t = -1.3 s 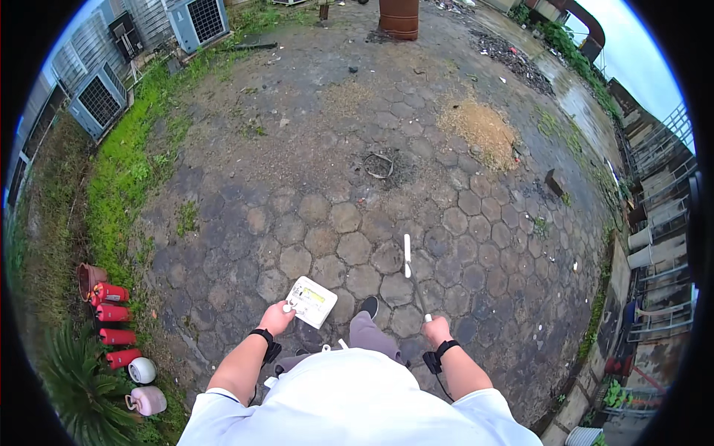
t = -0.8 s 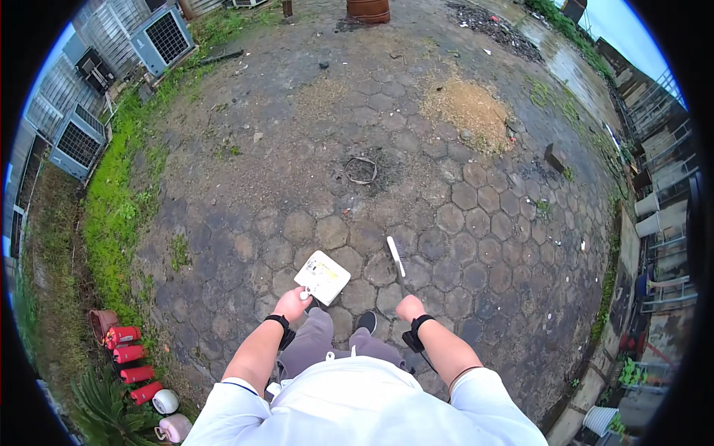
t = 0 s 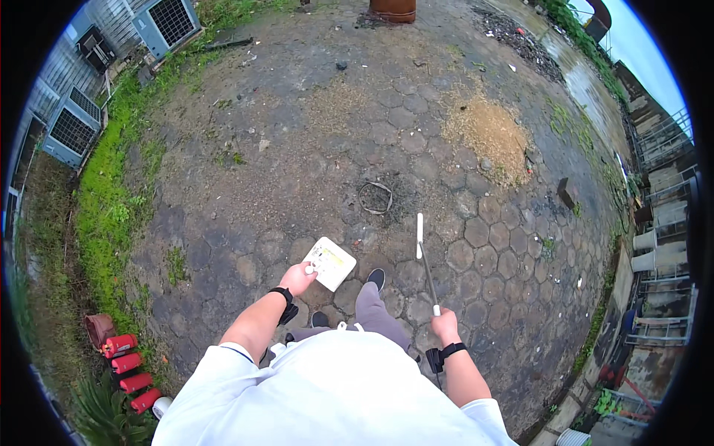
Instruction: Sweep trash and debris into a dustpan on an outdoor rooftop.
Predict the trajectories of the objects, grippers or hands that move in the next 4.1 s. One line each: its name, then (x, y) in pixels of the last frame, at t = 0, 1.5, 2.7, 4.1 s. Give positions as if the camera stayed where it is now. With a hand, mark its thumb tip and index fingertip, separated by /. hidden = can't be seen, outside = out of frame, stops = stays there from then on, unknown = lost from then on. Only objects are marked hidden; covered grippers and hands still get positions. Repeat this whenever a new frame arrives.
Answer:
white long-handled dustpan: (329, 263) (260, 134) (297, 65) (439, 19)
white broom with gray pole: (426, 264) (333, 113) (323, 65) (463, 46)
left hand: (316, 273)/(314, 267) (252, 141)/(252, 141) (287, 67)/(286, 68) (426, 14)/(426, 16)
right hand: (435, 318)/(438, 311) (352, 143)/(354, 143) (338, 81)/(342, 85) (458, 53)/(458, 57)

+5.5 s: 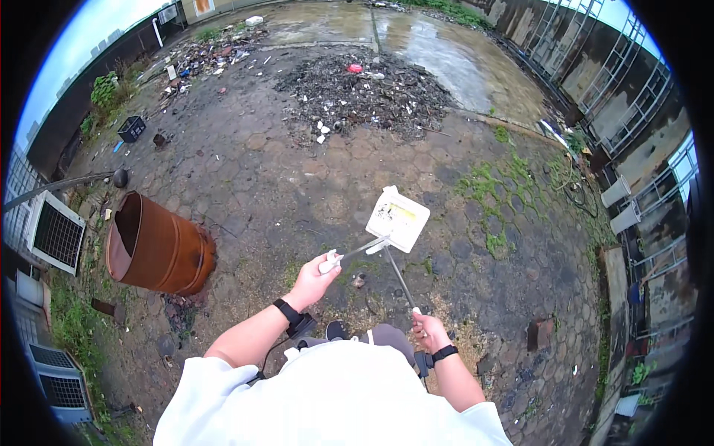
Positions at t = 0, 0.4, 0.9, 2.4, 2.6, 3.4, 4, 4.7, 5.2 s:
white long-handled dustpan: (397, 222) (434, 130) (447, 73) (426, 28) (425, 29) (379, 23) (341, 64) (315, 90) (290, 69)
white broom with gray pole: (396, 270) (404, 196) (401, 106) (400, 48) (394, 47) (388, 64) (378, 78) (340, 76) (314, 65)
left hand: (338, 270)/(339, 257) (362, 161)/(362, 158) (387, 92)/(387, 92) (372, 69)/(374, 69) (367, 62)/(369, 62) (373, 32)/(371, 34) (345, 71)/(343, 76) (313, 94)/(311, 100) (285, 74)/(283, 80)
right hand: (414, 314)/(416, 318) (422, 215)/(421, 219) (413, 116)/(412, 119) (398, 53)/(396, 54) (398, 52)/(398, 53) (416, 70)/(417, 71) (402, 82)/(403, 81) (358, 75)/(359, 75) (326, 65)/(328, 64)

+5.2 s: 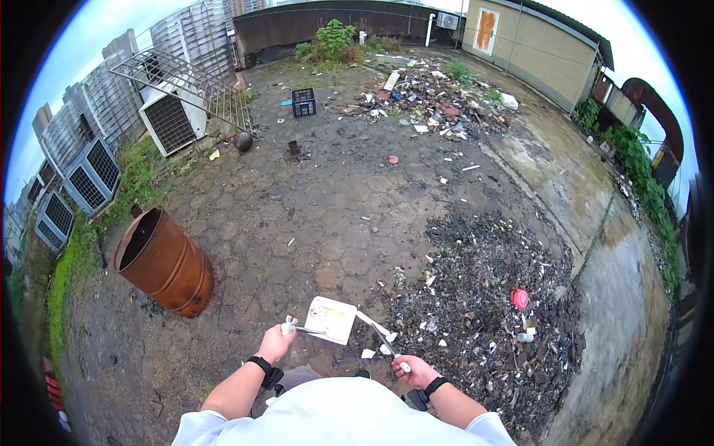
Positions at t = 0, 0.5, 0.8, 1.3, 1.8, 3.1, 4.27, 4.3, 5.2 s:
white long-handled dustpan: (330, 321) (323, 260) (318, 229) (335, 188) (349, 170) (361, 158) (427, 129) (428, 128) (448, 130)
white broom with gray pole: (384, 340) (383, 277) (377, 253) (386, 196) (385, 181) (372, 160) (458, 139) (459, 139) (462, 146)
left hand: (294, 333)/(289, 333) (302, 266)/(297, 269) (302, 231)/(297, 233) (320, 186)/(315, 189) (341, 172)/(337, 175) (351, 156)/(346, 160) (420, 125)/(416, 128) (421, 125)/(417, 128) (443, 129)/(439, 130)
right hand: (397, 361)/(398, 363) (394, 301)/(392, 303) (385, 275)/(386, 275) (389, 218)/(390, 220) (384, 198)/(385, 201) (387, 169)/(385, 173) (455, 149)/(455, 150) (456, 148)/(456, 150) (469, 153)/(469, 159)

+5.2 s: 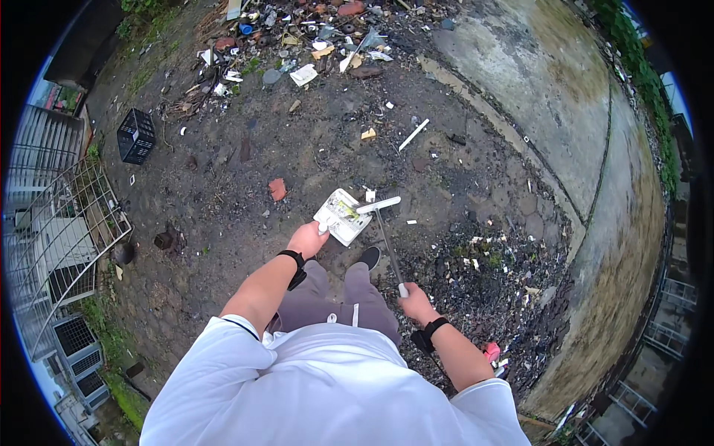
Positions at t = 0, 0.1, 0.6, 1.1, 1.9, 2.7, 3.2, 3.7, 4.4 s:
white long-handled dustpan: (341, 217) (340, 217) (334, 214) (326, 215) (327, 215) (329, 213) (329, 215) (342, 203) outside
white broom with gray pole: (386, 237) (386, 240) (408, 199) (368, 236) (374, 229) (398, 217) (350, 218) (409, 217) (407, 111)
left hand: (328, 233)/(320, 233) (326, 233)/(318, 233) (324, 240)/(315, 240) (323, 238)/(314, 237) (322, 238)/(314, 238) (321, 235)/(314, 235) (320, 236)/(313, 237) (316, 206)/(308, 208) (279, 59)/(280, 64)
right hand: (401, 300)/(405, 289) (412, 305)/(417, 293) (424, 272)/(428, 264) (406, 297)/(409, 285) (412, 297)/(413, 281) (428, 288)/(428, 271) (408, 285)/(404, 269) (425, 293)/(428, 286) (391, 121)/(389, 122)

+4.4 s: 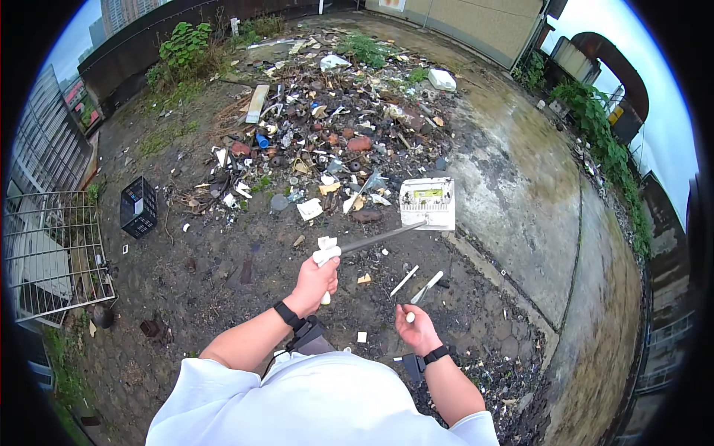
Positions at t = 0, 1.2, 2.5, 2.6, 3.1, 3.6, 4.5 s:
white long-handled dustpan: (427, 206) (440, 104) (460, 128) (460, 135) (478, 149) (476, 143) (495, 147)
white broom with gray pole: (421, 298) (402, 138) (402, 153) (410, 151) (446, 184) (487, 200) (522, 179)
left hand: (337, 260)/(336, 264) (332, 180)/(330, 188) (350, 162)/(345, 165) (356, 156)/(350, 158) (422, 141)/(418, 142) (436, 135)/(434, 136) (484, 139)/(482, 138)
right hand: (407, 306)/(405, 306) (381, 159)/(377, 159) (398, 172)/(395, 172) (403, 176)/(401, 176) (437, 217)/(436, 218) (473, 227)/(472, 229) (519, 192)/(519, 194)

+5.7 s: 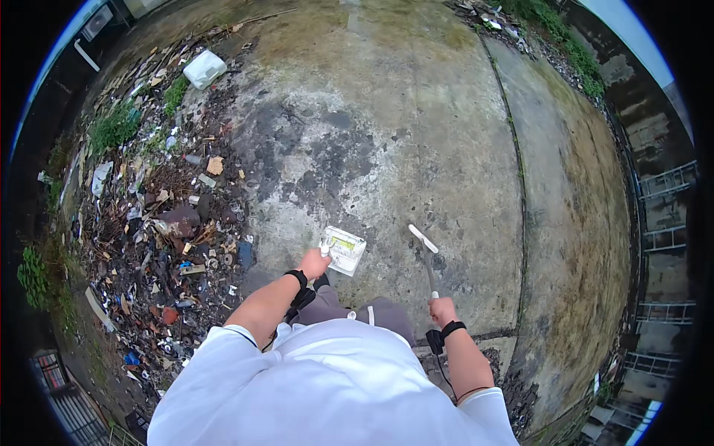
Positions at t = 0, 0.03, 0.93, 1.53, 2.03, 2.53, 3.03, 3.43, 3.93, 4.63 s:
white long-handled dustpan: (343, 250) (343, 248) (359, 225) (361, 212) (331, 201) (324, 192) (344, 167) (347, 164) (330, 172) (285, 175)
white broom with gray pole: (427, 259) (427, 253) (401, 220) (429, 152) (372, 184) (390, 152) (388, 131) (385, 141) (356, 158) (324, 125)
left hand: (330, 260)/(327, 262) (330, 258)/(327, 260) (349, 242)/(343, 243) (340, 222)/(334, 224) (330, 214)/(323, 218) (327, 209)/(320, 212) (341, 180)/(335, 186) (336, 176)/(330, 181) (323, 175)/(317, 180) (271, 188)/(270, 192)
right hand: (428, 301)/(429, 306) (429, 297)/(430, 302) (452, 251)/(447, 241) (458, 191)/(458, 190) (422, 214)/(421, 213) (442, 169)/(445, 169) (420, 153)/(421, 152) (449, 140)/(446, 139) (410, 166)/(412, 166) (359, 146)/(362, 145)

